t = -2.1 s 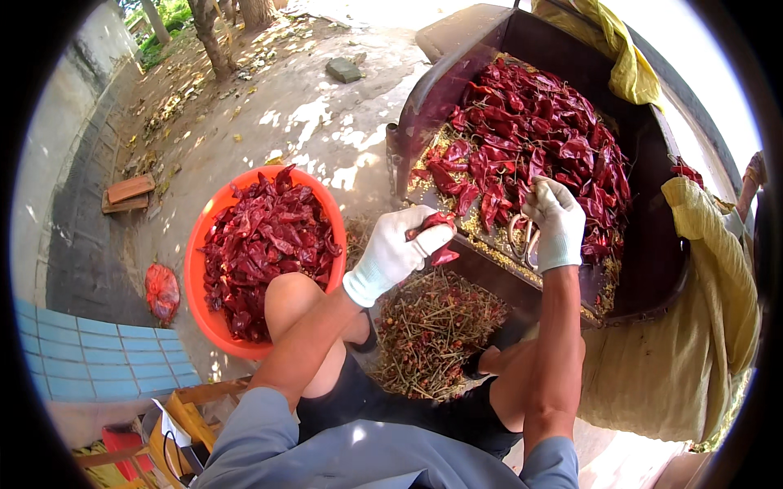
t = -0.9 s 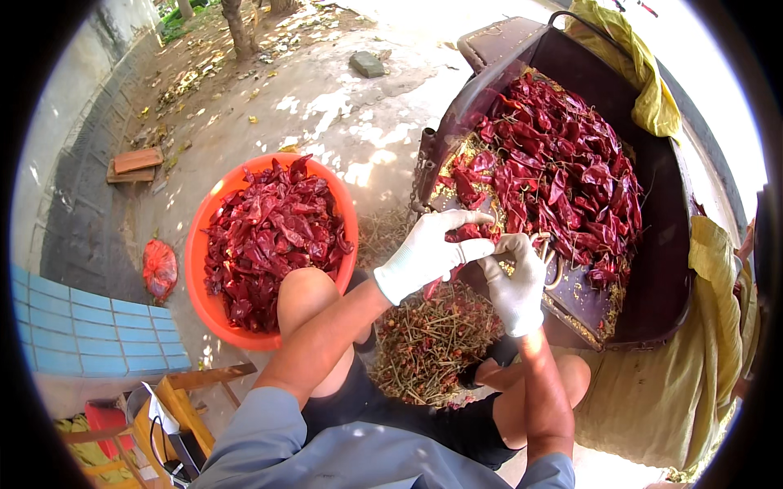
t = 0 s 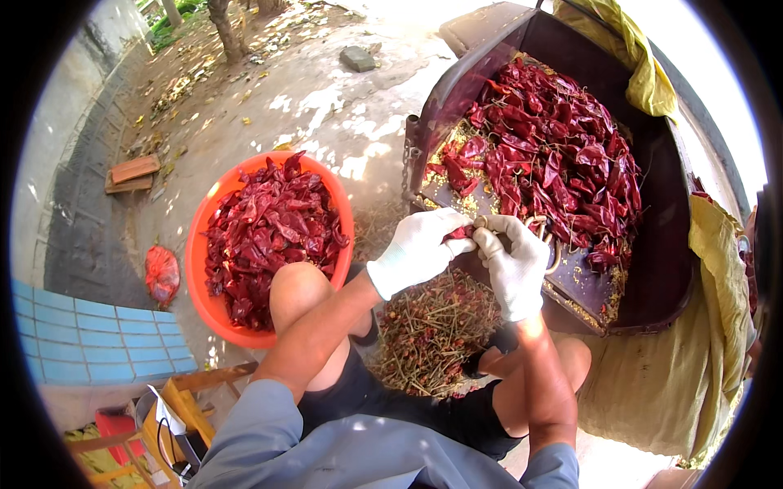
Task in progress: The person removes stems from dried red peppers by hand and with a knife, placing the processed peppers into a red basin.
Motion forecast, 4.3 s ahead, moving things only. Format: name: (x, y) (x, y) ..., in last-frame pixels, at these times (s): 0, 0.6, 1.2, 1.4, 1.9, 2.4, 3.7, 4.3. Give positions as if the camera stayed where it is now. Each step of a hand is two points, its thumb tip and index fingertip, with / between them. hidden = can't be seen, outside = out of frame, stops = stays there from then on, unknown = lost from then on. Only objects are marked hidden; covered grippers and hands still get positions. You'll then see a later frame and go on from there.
handful of dried red peppers: (458, 232) (324, 167) hidden hidden hidden hidden hidden hidden
handful of dried red peppers: hidden hidden hidden (466, 177) (491, 205) (496, 215) (468, 200) (476, 226)
left hand: (466, 243)/(466, 222) (335, 176)/(322, 155) (380, 208)/(383, 187) (453, 216)/(456, 198) (482, 219)/(505, 187) (494, 232)/(493, 204) (479, 206)/(469, 196) (488, 225)/(492, 232)
right hand: (481, 233)/(482, 223) (501, 204)/(493, 180) (465, 196)/(477, 185) (457, 190)/(475, 185) (497, 207)/(493, 213) (518, 215)/(509, 224) (483, 230)/(487, 217) (498, 228)/(498, 214)

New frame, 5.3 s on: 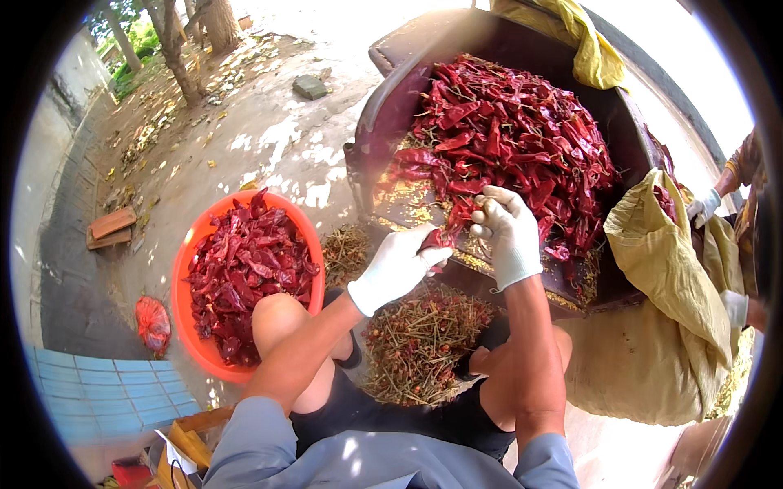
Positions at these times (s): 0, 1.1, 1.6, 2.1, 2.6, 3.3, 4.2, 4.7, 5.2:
handful of dried red peppers: (438, 242) (455, 227) hidden hidden hidden hidden hidden hidden hidden
handful of dried red peppers: hidden hidden (483, 209) (450, 228) (437, 254) (444, 249) (420, 288) (435, 265) (442, 249)
left hand: (445, 249)/(442, 247) (456, 230)/(453, 228) (246, 252)/(227, 223) (448, 244)/(452, 206) (443, 241)/(451, 236) (443, 256)/(439, 245) (437, 273)/(451, 276) (444, 277)/(447, 252) (443, 250)/(442, 243)
right hand: (490, 201)/(486, 190) (481, 205)/(469, 197) (489, 214)/(492, 196) (466, 239)/(469, 223) (456, 246)/(455, 231) (457, 242)/(455, 232) (446, 265)/(442, 254) (452, 262)/(457, 258) (463, 233)/(457, 238)

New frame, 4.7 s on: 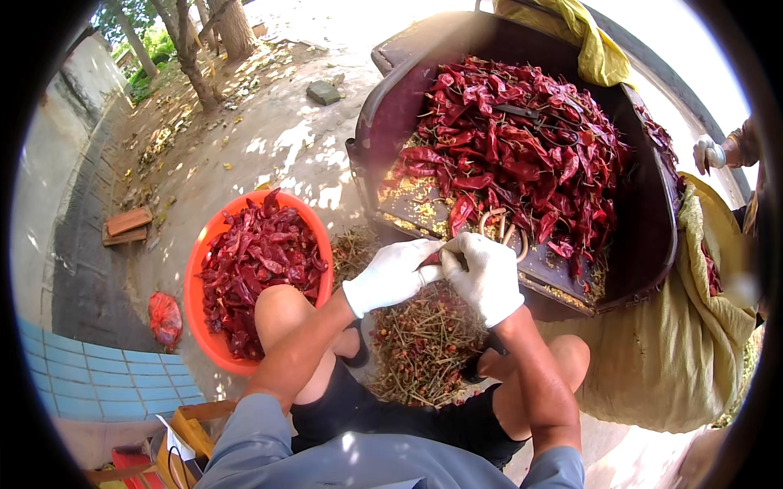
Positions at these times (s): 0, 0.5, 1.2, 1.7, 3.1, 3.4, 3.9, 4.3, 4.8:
dark metal scissors: (529, 116) (529, 116) (529, 116) (534, 120) (415, 39) (419, 46) stops
handful of dried red peppers: (432, 258) (438, 241) (404, 224) (419, 234) (420, 227) (424, 232) (422, 223) (391, 216) (429, 249)
left hand: (440, 270)/(445, 246) (438, 242)/(439, 236) (408, 216)/(415, 204) (422, 232)/(426, 212) (426, 236)/(425, 215) (429, 238)/(429, 217) (421, 231)/(425, 212) (400, 218)/(409, 198) (437, 261)/(442, 223)
right hand: (448, 254)/(452, 250) (458, 225)/(453, 231) (562, 131)/(559, 118) (564, 147)/(576, 142) (437, 45)/(441, 48) (450, 44)/(450, 43) (436, 85)/(440, 85) (455, 174)/(454, 177) (448, 236)/(437, 246)

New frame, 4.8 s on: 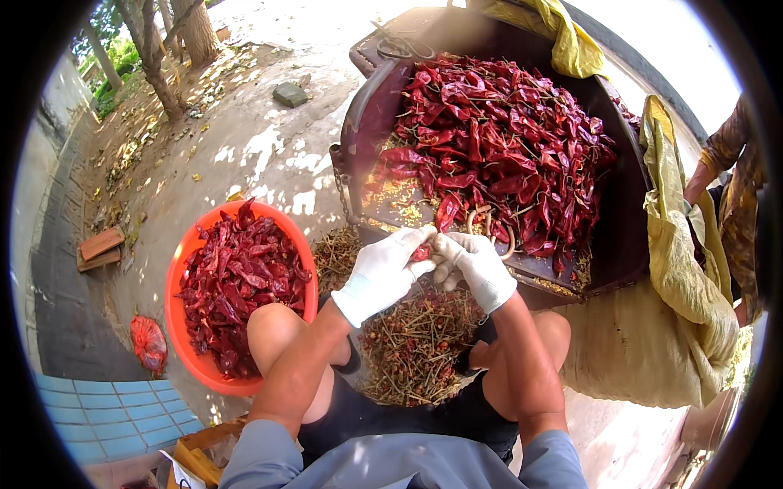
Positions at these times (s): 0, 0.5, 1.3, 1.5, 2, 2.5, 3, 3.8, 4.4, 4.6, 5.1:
left hand: (430, 264)/(432, 226) (440, 262)/(445, 260) (266, 254)/(243, 216) (230, 278)/(219, 262) (311, 347)/(311, 342) (311, 354)/(312, 348) (316, 355)/(314, 350) (449, 231)/(453, 225) (442, 205)/(443, 198) (440, 205)/(442, 198) (435, 230)/(433, 206)
right hand: (440, 238)/(429, 249) (442, 258)/(436, 245) (548, 234)/(545, 220) (541, 243)/(542, 227) (508, 239)/(520, 209) (507, 230)/(521, 201) (514, 216)/(525, 196) (499, 227)/(502, 210) (438, 275)/(435, 255) (458, 244)/(470, 210) (496, 227)/(488, 211)

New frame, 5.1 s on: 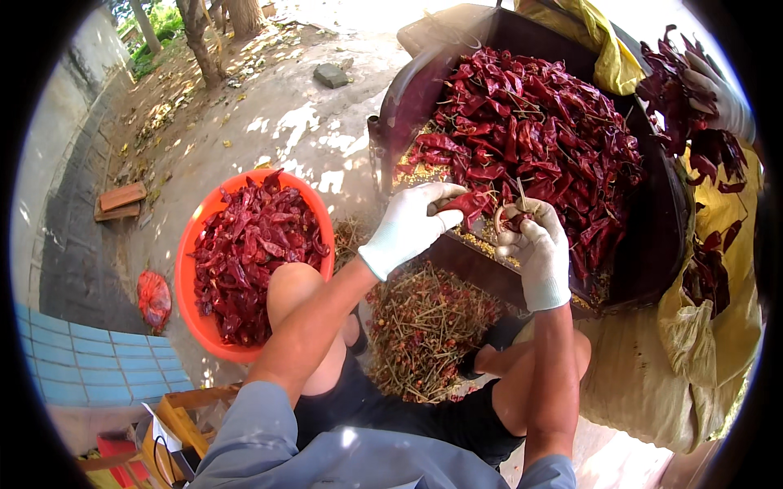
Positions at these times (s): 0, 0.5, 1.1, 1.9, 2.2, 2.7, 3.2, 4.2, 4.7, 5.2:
handful of dried red peppers: (467, 204) (458, 247) (465, 242) (443, 218) (419, 234) (451, 249) (455, 249) (461, 256) (430, 248) (423, 250)
left hand: (462, 216)/(463, 193) (464, 246)/(472, 242) (465, 240)/(461, 241) (449, 219)/(463, 194) (439, 214)/(448, 201) (467, 257)/(460, 233) (470, 256)/(459, 247) (462, 261)/(460, 252) (451, 220)/(468, 204) (446, 200)/(451, 200)
right hand: (523, 222)/(517, 205) (491, 228)/(487, 227) (487, 236)/(485, 230) (518, 208)/(503, 199) (490, 227)/(486, 215) (475, 233)/(473, 229) (475, 240)/(479, 238) (473, 238)/(470, 252) (511, 274)/(500, 255) unknown

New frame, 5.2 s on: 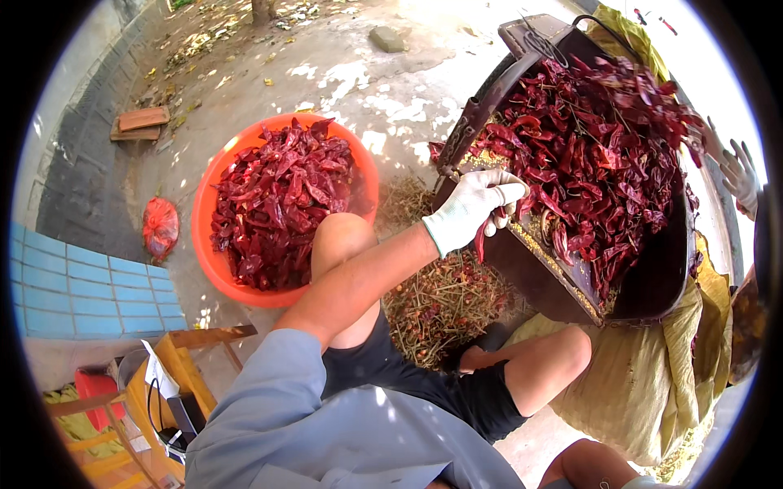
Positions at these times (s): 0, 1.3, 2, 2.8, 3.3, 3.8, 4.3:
handful of dried red peppers: (486, 229) (481, 237) (499, 232) (515, 244) (513, 254) (511, 242) (499, 214)
left hand: (518, 190)/(521, 192) (518, 206)/(525, 204) (535, 231)/(540, 225) (520, 258)/(525, 237) (515, 263)/(521, 247) (531, 238)/(526, 239) (521, 211)/(524, 202)

